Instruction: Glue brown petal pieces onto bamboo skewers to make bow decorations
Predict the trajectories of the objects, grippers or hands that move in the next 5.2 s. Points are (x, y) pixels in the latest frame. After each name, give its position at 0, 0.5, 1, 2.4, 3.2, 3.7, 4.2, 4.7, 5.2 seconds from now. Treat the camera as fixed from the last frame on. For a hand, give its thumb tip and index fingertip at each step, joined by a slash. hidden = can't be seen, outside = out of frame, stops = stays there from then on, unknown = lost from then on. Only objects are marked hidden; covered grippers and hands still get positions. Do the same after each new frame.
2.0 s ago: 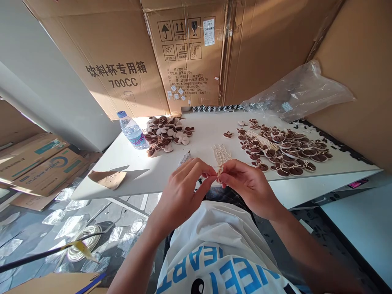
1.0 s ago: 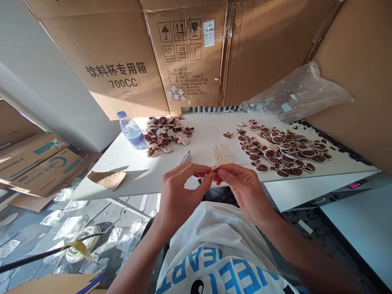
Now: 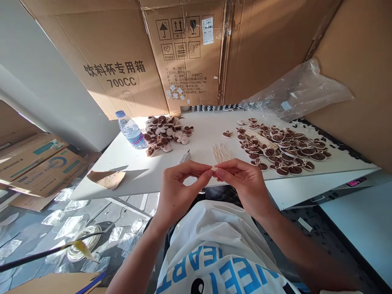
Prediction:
white hot glue gun: (186, 158) (186, 158) (186, 158) (186, 158) (186, 158) (176, 168) (191, 158) (217, 165) (208, 179)
brown petal piece: (188, 130) (188, 130) (188, 130) (186, 132) (174, 155) (160, 151) (153, 151) (169, 152) (174, 152)
thin cream cord: (214, 169) (214, 169) (213, 170) (142, 159) (168, 155) (159, 154) (153, 156) (166, 156) (173, 157)
left hand: (215, 173)/(214, 171) (212, 173)/(210, 172) (216, 174)/(211, 173) (140, 159)/(142, 159) (169, 164)/(171, 167) (160, 156)/(160, 155) (153, 157)/(152, 155) (166, 157)/(165, 158) (171, 159)/(173, 159)
right hand: (216, 172)/(216, 168) (216, 173)/(218, 174) (216, 174)/(214, 177) (184, 128)/(187, 126) (173, 160)/(171, 154) (174, 179)/(183, 173) (195, 164)/(196, 161) (209, 173)/(204, 174) (204, 186)/(196, 192)

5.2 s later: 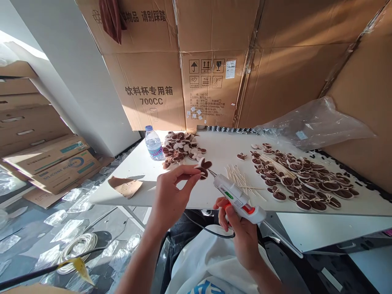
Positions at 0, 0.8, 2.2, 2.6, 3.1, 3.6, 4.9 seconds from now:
white hot glue gun: (236, 199) (236, 199) (237, 197) (211, 187) (205, 184) (206, 186) (206, 172)
brown petal piece: (204, 168) (206, 171) (206, 171) (211, 172) (206, 167) (206, 168) (229, 181)
thin cream cord: (202, 172) (203, 175) (202, 175) (207, 177) (203, 173) (202, 173) (225, 187)
left hand: (200, 174)/(201, 175) (201, 177)/(205, 179) (201, 178)/(202, 177) (206, 179)/(205, 178) (203, 177)/(202, 174) (201, 174)/(200, 173) (215, 193)/(227, 192)
right hand: (228, 206)/(218, 210) (227, 206)/(222, 218) (230, 201)/(222, 210) (214, 189)/(210, 180) (205, 187)/(200, 183) (206, 187)/(205, 180) (236, 189)/(231, 185)

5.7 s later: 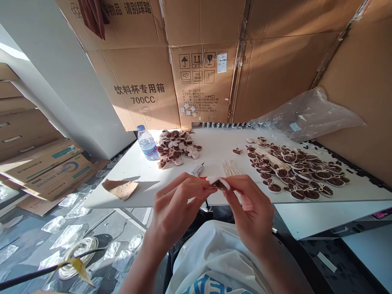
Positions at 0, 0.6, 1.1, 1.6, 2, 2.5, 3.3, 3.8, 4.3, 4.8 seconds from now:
brown petal piece: (219, 183) (217, 183) (213, 186) (218, 193) (222, 192) (222, 191) (217, 196) (222, 194) (218, 196) (221, 193)
left hand: (210, 193)/(208, 198) (213, 187)/(205, 186) (214, 188)/(214, 181) (220, 194)/(219, 192) (224, 192)/(221, 195) (222, 192)/(219, 197) (218, 195)/(219, 199) (221, 194)/(221, 199) (215, 197)/(217, 202) (217, 192)/(217, 196)
right hand: (227, 189)/(220, 184) (227, 188)/(219, 184) (227, 189)/(216, 188) (227, 188)/(219, 195) (228, 177)/(227, 180) (229, 176)/(228, 180) (226, 181)/(225, 184) (231, 179)/(230, 182) (228, 183)/(225, 185) (226, 188)/(223, 186)

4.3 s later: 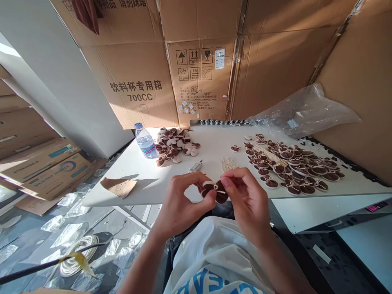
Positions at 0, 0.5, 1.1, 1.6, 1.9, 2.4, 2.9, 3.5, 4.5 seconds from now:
brown petal piece: (214, 191) (225, 186) (229, 183) (225, 181) (235, 162) (252, 152) stops
thin cream cord: (216, 189) (214, 185) (219, 184) (213, 184) (230, 164) hidden hidden hidden hidden
thin cream cord: hidden hidden hidden hidden hidden hidden hidden (224, 172) (212, 169)
left hand: (212, 193)/(214, 197) (214, 188)/(215, 192) (219, 188)/(216, 191) (211, 184)/(214, 186) (213, 181)/(211, 171) (200, 178)/(199, 179) (208, 183)/(206, 187) (227, 187)/(226, 189) (219, 176)/(216, 182)
right hand: (225, 179)/(222, 181) (223, 183)/(220, 181) (226, 179)/(223, 177) (222, 182)/(216, 176) (238, 161)/(237, 155) (251, 156)/(248, 155) (246, 173)/(246, 177) (225, 196)/(226, 194) (231, 197)/(232, 199)

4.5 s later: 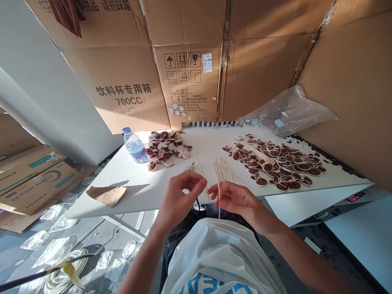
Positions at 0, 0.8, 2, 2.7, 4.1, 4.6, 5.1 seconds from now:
thin cream cord: (202, 173) (204, 176) (220, 200) (214, 189) (214, 191) (227, 191) (223, 192)
thin cream cord: (219, 200) (231, 169) hidden hidden hidden hidden hidden
left hand: (208, 180)/(206, 185) (202, 181)/(201, 183) (223, 206)/(220, 220) (208, 191)/(210, 194) (216, 194)/(216, 205) (222, 200)/(223, 213) (218, 197)/(221, 198)
right hand: (220, 200)/(221, 201) (234, 182)/(232, 185) (219, 192)/(220, 198) (222, 191)/(218, 190) (222, 189)/(218, 191) (225, 186)/(225, 190) (223, 191)/(223, 196)

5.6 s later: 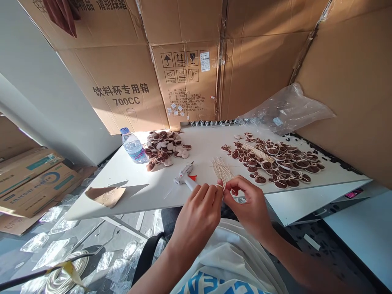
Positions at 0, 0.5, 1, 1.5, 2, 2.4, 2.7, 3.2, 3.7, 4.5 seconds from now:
thin cream cord: (222, 187) (232, 189) (235, 188) (238, 188) (235, 188) (234, 192) (234, 197) (229, 192) stops
left hand: (217, 196)/(224, 192) (227, 199)/(234, 193) (227, 198)/(238, 192) (230, 195)/(242, 192) (233, 194)/(239, 190) (233, 193)/(236, 193) (234, 196)/(234, 200) (231, 191)/(228, 195) (233, 188)/(229, 194) (226, 192)/(226, 194)
right hand: (225, 188)/(228, 196) (231, 190)/(232, 192) (235, 190)/(237, 195) (239, 192)/(241, 195) (240, 190)/(240, 195) (237, 193)/(238, 198) (237, 196)/(240, 203) (232, 194)/(231, 195) stops

